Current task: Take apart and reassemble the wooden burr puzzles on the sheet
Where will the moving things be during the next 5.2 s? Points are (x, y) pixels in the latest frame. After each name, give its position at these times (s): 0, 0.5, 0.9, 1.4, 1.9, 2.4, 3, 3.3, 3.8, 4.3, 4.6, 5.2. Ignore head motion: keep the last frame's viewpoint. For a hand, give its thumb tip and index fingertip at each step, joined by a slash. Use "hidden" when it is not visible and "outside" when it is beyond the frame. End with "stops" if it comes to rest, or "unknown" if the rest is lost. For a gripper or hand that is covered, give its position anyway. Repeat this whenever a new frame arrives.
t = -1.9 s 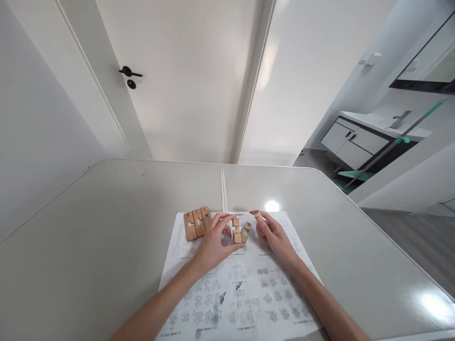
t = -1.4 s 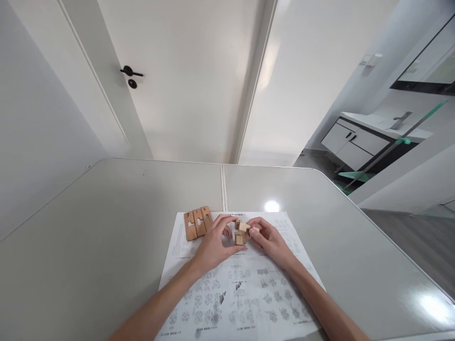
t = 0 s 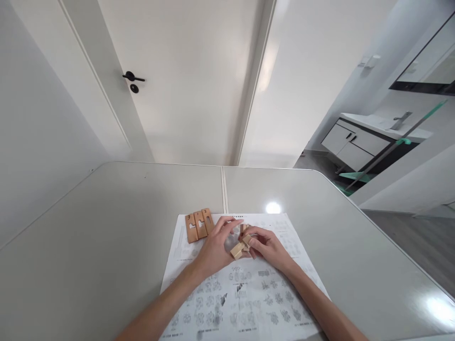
light notched wooden block: (238, 249) (238, 229) (240, 225) (237, 229) (238, 231) (240, 227) (239, 255) (242, 257) stops
light notched wooden block: (246, 238) (246, 238) (246, 238) (246, 238) (246, 238) (246, 238) (246, 238) (242, 232) (237, 223) (231, 220) stops
light notched wooden block: (247, 239) (251, 223) (259, 216) (247, 230) (246, 233) (259, 219) (255, 222) (250, 228) (248, 235) (248, 230) (249, 230) (259, 225)
left hand: (252, 255)/(245, 225) (238, 233)/(242, 229) (236, 228)/(239, 227) (237, 229)/(240, 230) (239, 232)/(243, 232) (233, 226)/(237, 226) (236, 234)/(233, 248) (237, 237)/(237, 240) (241, 232)/(240, 243) (234, 224)/(235, 232) stops
right hand: (249, 237)/(244, 241) (255, 225)/(250, 226) (258, 224)/(255, 215) (245, 242)/(247, 217) (242, 244)/(247, 221) (253, 227)/(265, 211) (250, 231)/(260, 214) (245, 238)/(254, 218) (242, 245)/(246, 220) (247, 235)/(248, 220) (248, 237)/(247, 220) (256, 225)/(259, 227)

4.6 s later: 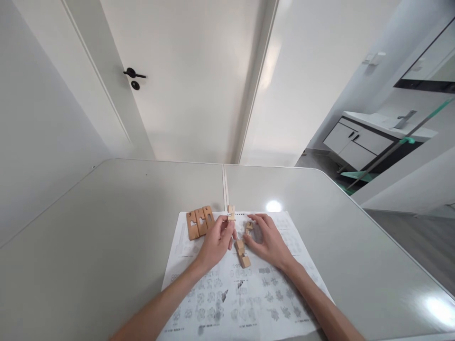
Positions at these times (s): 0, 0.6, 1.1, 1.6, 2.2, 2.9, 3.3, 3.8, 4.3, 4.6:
light notched wooden block: (232, 215) (232, 216) (237, 219) (240, 221) (241, 219) (239, 216) (241, 215) (245, 220) (247, 220) (249, 222)
light notched wooden block: (250, 227) (259, 223) (253, 219) (248, 225) (241, 223) stops
left hand: (235, 222)/(235, 228) (236, 223)/(235, 228) (240, 226)/(240, 232) (243, 230)/(243, 234) (243, 229)/(243, 236) (241, 227)/(244, 231) (242, 227)/(245, 229) (244, 230)/(245, 235) (244, 231)/(246, 233) (243, 230)/(241, 236)
right hand: (248, 235)/(248, 217) (256, 223)/(260, 224) (260, 219)/(251, 218) (250, 230)/(249, 224) (250, 231)/(248, 225) (251, 229)/(246, 227) (250, 231)/(249, 227) (250, 231)/(249, 230) (250, 231)/(251, 231) (248, 233)/(250, 234)

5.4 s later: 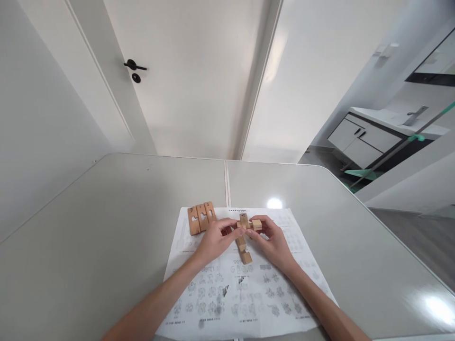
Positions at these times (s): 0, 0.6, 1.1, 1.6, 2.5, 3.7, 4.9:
light notched wooden block: (244, 251) (243, 250) (249, 235) (253, 220) (261, 223) (248, 226) (247, 228)
light notched wooden block: (243, 221) (234, 219) (231, 216) (232, 214) (235, 214) (236, 224) (238, 226)
light notched wooden block: (252, 225) (238, 224) (238, 224) (238, 224) (238, 224) (239, 235) (236, 238)
left hand: (245, 230)/(241, 238) (235, 216)/(235, 225) (231, 213)/(234, 220) (230, 212)/(235, 211) (233, 216)/(237, 214) (245, 240)/(242, 213) (237, 222)/(245, 219)
right hand: (249, 230)/(250, 224) (242, 241)/(244, 234) (245, 234)/(243, 233) (262, 214)/(254, 212) (263, 215)/(256, 207) (251, 230)/(246, 224) (252, 233)/(246, 227)

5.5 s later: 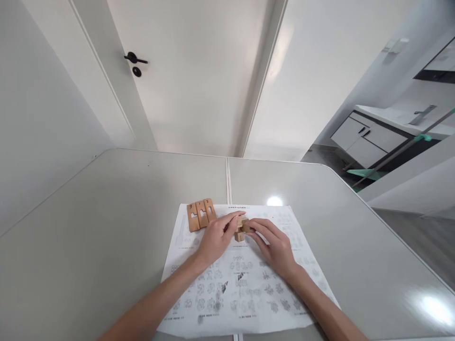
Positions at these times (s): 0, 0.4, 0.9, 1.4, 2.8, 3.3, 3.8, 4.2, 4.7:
light notched wooden block: (247, 225) (250, 225) (249, 226) (246, 227) (264, 208) (281, 205) (283, 206) stops
light notched wooden block: (239, 224) (239, 223) (239, 225) (236, 225) (264, 208) (281, 205) (283, 206) stops
light notched wooden block: (240, 235) (244, 233) (245, 232) (245, 232) (264, 208) (281, 205) (283, 206) stops
flat brown slotted wooden piece: (193, 217) (193, 217) (193, 217) (193, 217) (193, 217) (193, 222) (195, 223) (204, 233) (207, 234)
flat brown slotted wooden piece: (202, 214) (202, 214) (202, 214) (202, 214) (202, 214) (199, 217) (201, 218) (212, 230) (217, 234)
flat brown slotted wooden piece: (210, 210) (210, 210) (210, 210) (210, 210) (210, 210) (207, 213) (210, 214) (222, 228) (228, 235)
left hand: (238, 219)/(245, 214) (250, 235)/(246, 213) (253, 241)/(249, 216) (252, 240)/(249, 214) (236, 230)/(240, 208) (212, 233)/(208, 200) (212, 227)/(208, 202) (222, 245)/(224, 213) (211, 257)/(215, 218)
right hand: (253, 234)/(245, 226) (253, 230)/(248, 224) (251, 231)/(248, 223) (255, 224)/(249, 222) (274, 208)/(268, 212) (292, 207)/(289, 209) (289, 206)/(293, 207) (273, 213)/(273, 211) (234, 257)/(232, 221)

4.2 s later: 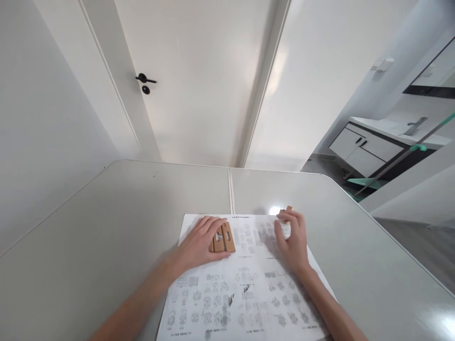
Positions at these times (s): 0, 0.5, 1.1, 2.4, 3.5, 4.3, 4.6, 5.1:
flat brown slotted wooden piece: (211, 242) (214, 244) (207, 228) (240, 240) (244, 245) (245, 241) (245, 239) (246, 243)
flat brown slotted wooden piece: (219, 240) (225, 243) (227, 229) stops
flat brown slotted wooden piece: (228, 238) (235, 244) (241, 241) (252, 236) (246, 246) (251, 240) (251, 238) (251, 243)
left hand: (229, 255)/(230, 222) (218, 268)/(221, 228) (208, 230)/(204, 227) (235, 234)/(225, 249) (239, 239)/(233, 254) (235, 238)/(228, 249) (235, 237)/(228, 249) (238, 240)/(230, 252)
right hand: (278, 223)/(278, 221) (240, 267)/(238, 231) (240, 258)/(243, 227) (254, 256)/(251, 221) (248, 271)/(244, 229) (251, 263)/(249, 225) (252, 262)/(249, 224) (252, 267)/(247, 226)

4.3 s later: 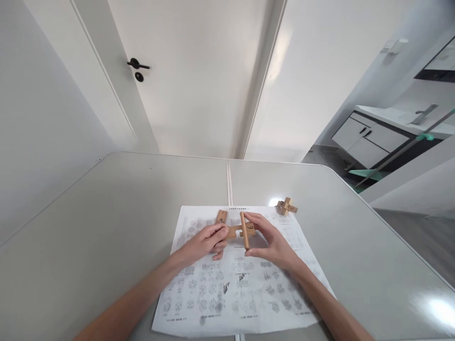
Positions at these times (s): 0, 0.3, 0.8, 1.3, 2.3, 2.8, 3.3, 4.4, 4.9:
flat brown slotted wooden piece: (239, 232) (239, 231) (240, 234) (240, 236) (243, 235) (211, 198) (212, 200) (224, 213) (223, 209)
flat brown slotted wooden piece: (220, 221) (220, 221) (220, 221) (220, 221) (220, 221) (219, 229) (238, 208) (230, 221) (230, 216)
flat brown slotted wooden piece: (245, 231) (245, 230) (244, 234) (242, 236) (236, 236) (211, 205) (212, 209) (222, 221) (223, 217)
left hand: (230, 229)/(222, 241) (229, 228)/(222, 240) (232, 232)/(224, 243) (233, 235)/(227, 246) (232, 231)/(231, 243) (210, 210)/(216, 213) (216, 215)/(220, 213) (226, 228)/(232, 236) (227, 223)/(223, 207)
right hand: (245, 254)/(244, 216) (246, 253)/(243, 215) (246, 258)/(242, 217) (245, 264)/(240, 221) (239, 265)/(237, 220) (222, 249)/(223, 214) (236, 216)/(240, 202) (227, 238)/(229, 206) (227, 231)/(229, 204)

